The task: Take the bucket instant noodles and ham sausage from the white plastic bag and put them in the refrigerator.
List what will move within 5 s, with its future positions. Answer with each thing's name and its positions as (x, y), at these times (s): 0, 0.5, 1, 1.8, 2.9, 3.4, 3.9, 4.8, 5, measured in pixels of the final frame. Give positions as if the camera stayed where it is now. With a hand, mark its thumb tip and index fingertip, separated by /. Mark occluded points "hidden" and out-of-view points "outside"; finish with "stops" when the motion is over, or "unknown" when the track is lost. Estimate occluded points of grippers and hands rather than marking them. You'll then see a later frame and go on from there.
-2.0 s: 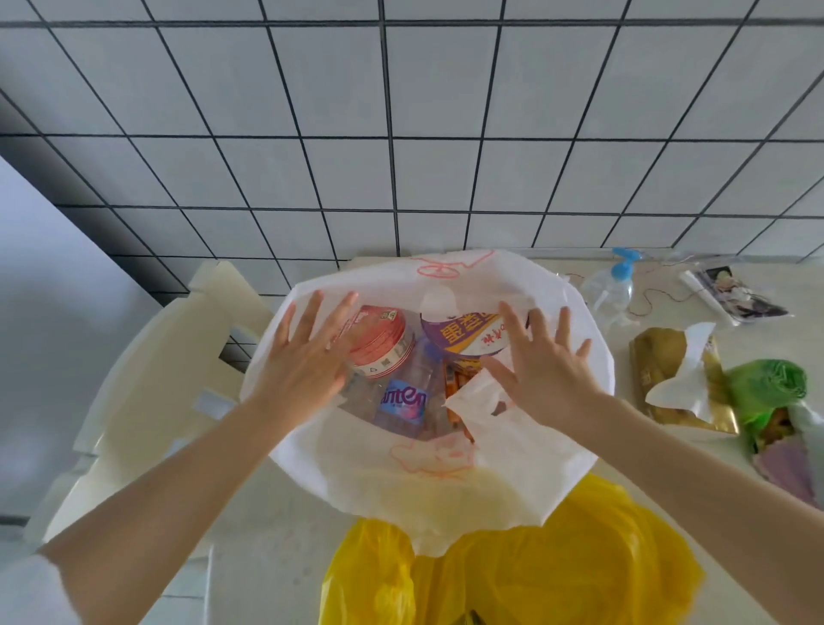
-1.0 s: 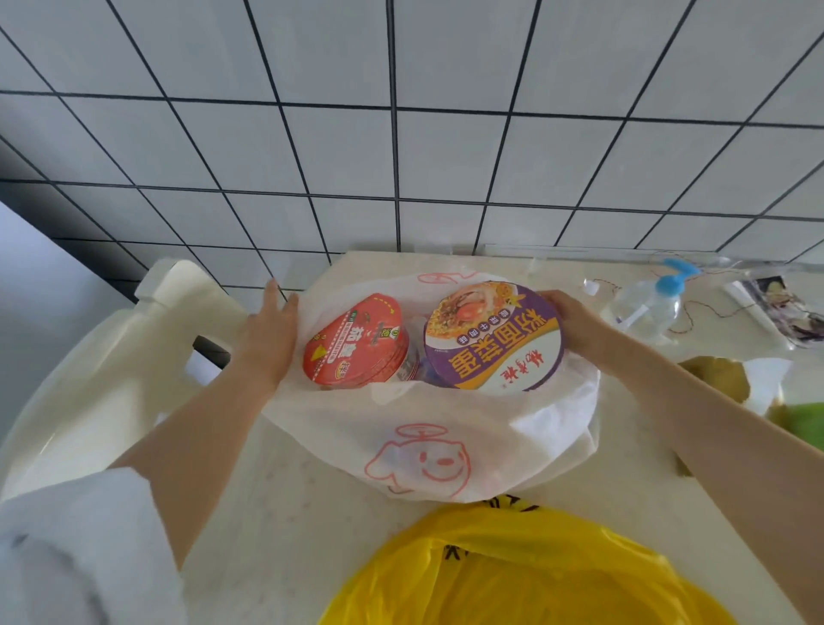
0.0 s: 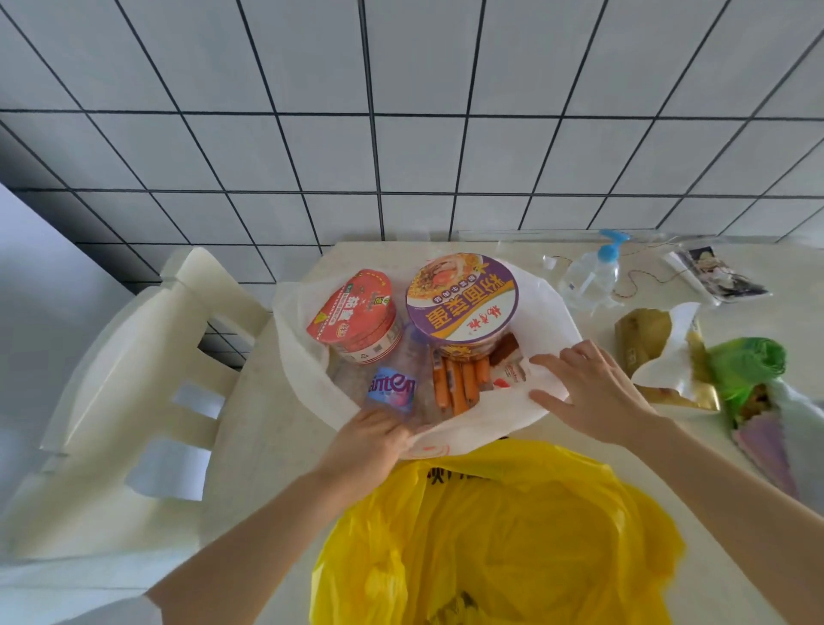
white plastic bag: (425, 361) (426, 370) (418, 362) (417, 357) (408, 357) stops
red instant noodle bucket: (358, 317) (358, 317) (358, 317) (358, 317) (355, 318) (362, 314) (362, 310) outside outside
purple instant noodle bucket: (462, 303) (462, 303) (462, 303) (462, 303) (460, 306) (462, 311) (464, 318) outside outside
left hand: (396, 467)/(403, 447) (407, 491)/(424, 472) (333, 416)/(326, 439) (296, 341)/(290, 320) (331, 322)/(300, 326) (364, 313)/(327, 318) (365, 314)/(332, 326) outside outside
right hand: (533, 392)/(536, 364) (521, 435)/(501, 409) (552, 379)/(544, 381) (514, 308)/(509, 290) (487, 290)/(490, 300) (478, 303)/(496, 285) (490, 312)/(492, 322) outside outside

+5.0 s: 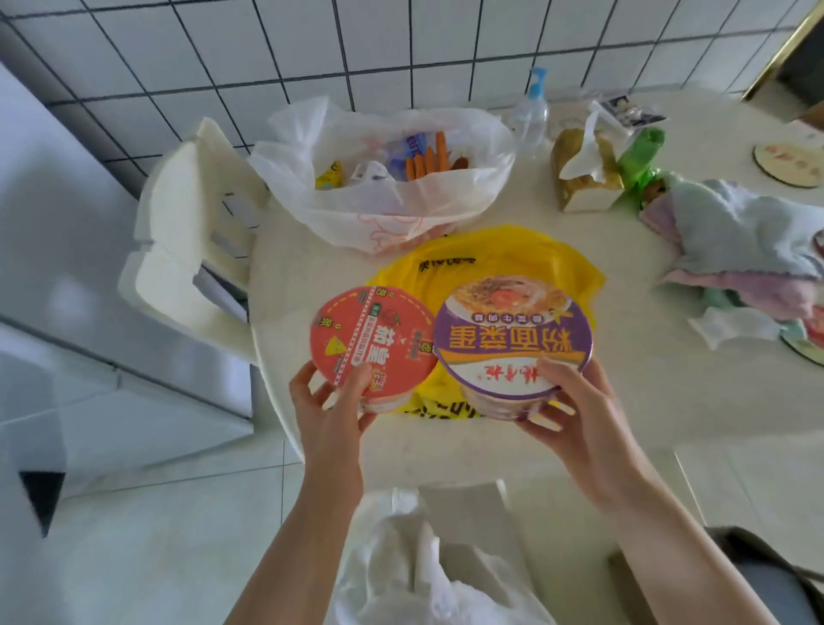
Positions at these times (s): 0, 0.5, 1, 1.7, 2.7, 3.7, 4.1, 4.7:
red instant noodle bucket: (373, 347) outside outside outside outside outside hidden hidden
purple instant noodle bucket: (511, 344) outside outside outside outside outside hidden hidden
left hand: (368, 362)/(328, 354) outside outside unknown
right hand: (533, 368)/(539, 342) outside/(562, 608) outside outside outside outside unknown

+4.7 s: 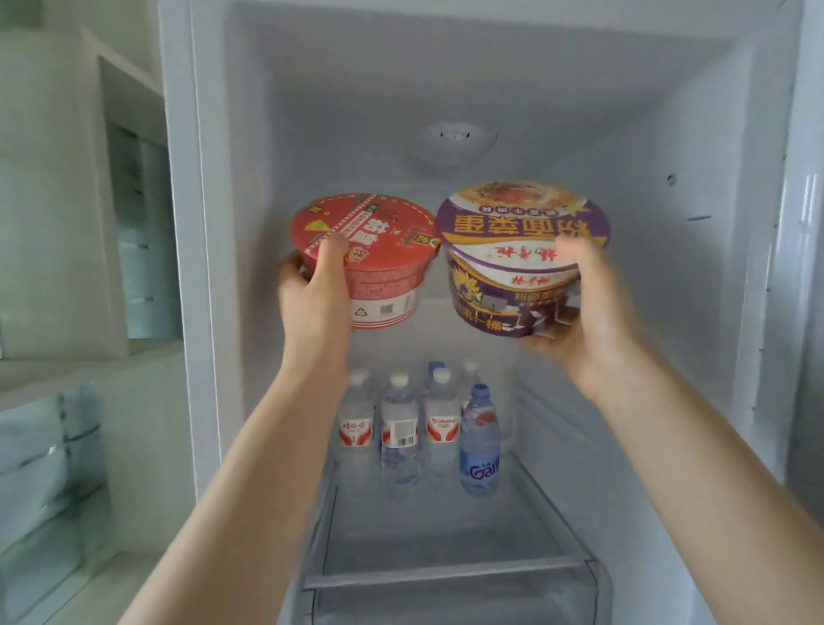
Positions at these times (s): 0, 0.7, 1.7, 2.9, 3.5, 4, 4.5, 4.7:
purple instant noodle bucket: (518, 258) (473, 253) (441, 260) (442, 261) (442, 261) hidden hidden hidden
left hand: (341, 234)/(329, 240) (351, 193)/(326, 226) (366, 262)/(373, 238) (383, 255)/(382, 250) outside unknown
right hand: (552, 242)/(529, 251) (502, 206)/(477, 235) (443, 260)/(449, 230) (466, 251)/(474, 242) outside unknown

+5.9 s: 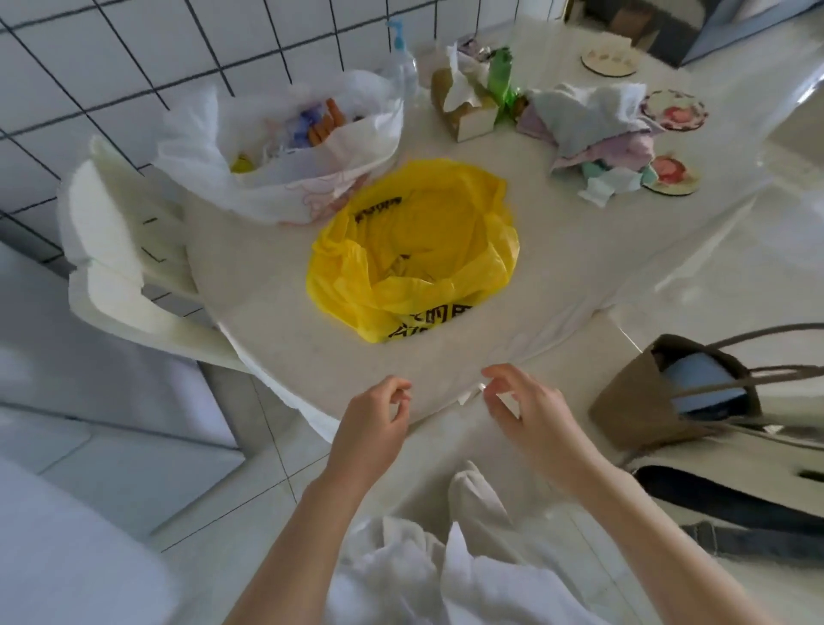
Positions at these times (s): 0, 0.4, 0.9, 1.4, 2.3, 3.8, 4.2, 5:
bunch of orange ham sausages: (326, 121) (326, 121) (326, 121) (326, 121) (326, 121) (337, 129) (331, 131) (325, 146)
yellow sausage snack packets: hidden (357, 121) (357, 121) (357, 121) (357, 121) (359, 133) (362, 136) (350, 149)
left hand: (406, 395)/(413, 385) (387, 297)/(381, 275) (295, 169)/(296, 166) (297, 145)/(291, 131) (325, 149)/(325, 152) (351, 135)/(350, 136) (353, 141)/(348, 144) (340, 150)/(331, 161)
right hand: (487, 395)/(481, 375) (455, 262)/(446, 254) (367, 149)/(361, 143) (343, 106)/(344, 105) (364, 115)/(360, 119) (356, 132)/(356, 134) (361, 116)/(354, 107) (374, 120)/(372, 107)

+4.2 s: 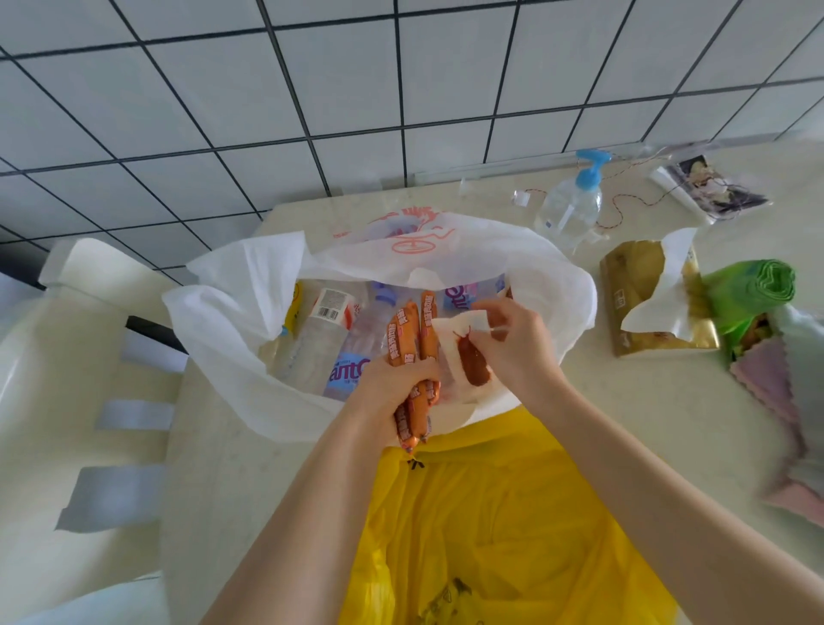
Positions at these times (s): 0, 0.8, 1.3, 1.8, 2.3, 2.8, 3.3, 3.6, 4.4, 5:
bunch of orange ham sausages: (412, 367) (397, 369) (388, 371) (368, 369) (341, 415) outside outside hidden hidden hidden
yellow sausage snack packets: (466, 353) (439, 362) (432, 361) (418, 356) (424, 328) outside outside hidden outside outside
left hand: (446, 377)/(437, 367) (423, 363)/(404, 368) (415, 367)/(403, 373) (396, 368)/(388, 371) (387, 406)/(371, 395) outside outside unknown
right hand: (476, 328)/(471, 307) (496, 310)/(501, 281) (424, 366)/(426, 339) (414, 395)/(410, 323) (419, 361)/(423, 323) outside outside unknown

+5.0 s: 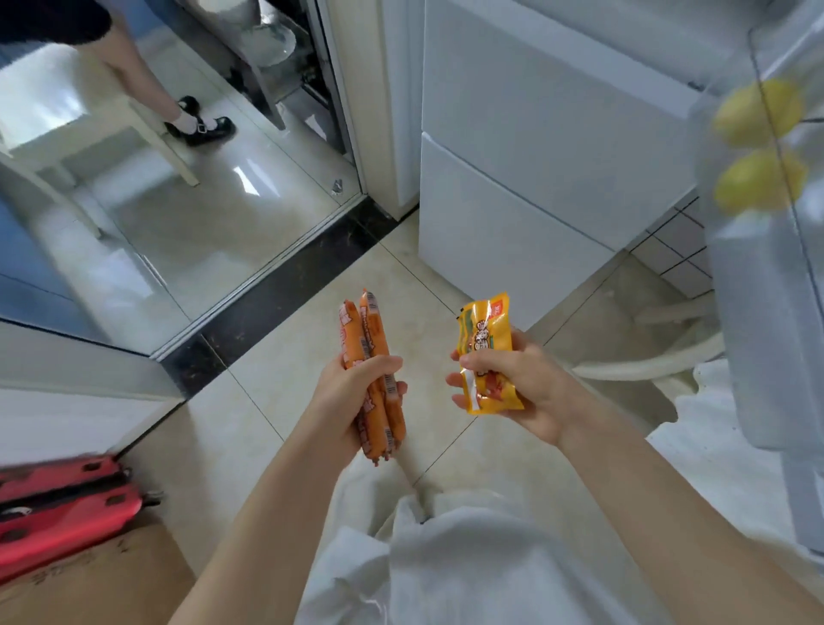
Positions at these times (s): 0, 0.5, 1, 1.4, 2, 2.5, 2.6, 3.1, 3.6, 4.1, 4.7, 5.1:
bunch of orange ham sausages: (372, 376) (354, 111) outside outside hidden hidden hidden hidden hidden hidden hidden hidden
yellow sausage snack packets: (489, 354) (465, 114) outside outside hidden hidden hidden hidden hidden hidden hidden hidden
left hand: (405, 362)/(393, 350) (387, 110)/(373, 81) outside outside unknown
right hand: (458, 364)/(462, 334) (433, 121)/(460, 97) outside outside unknown

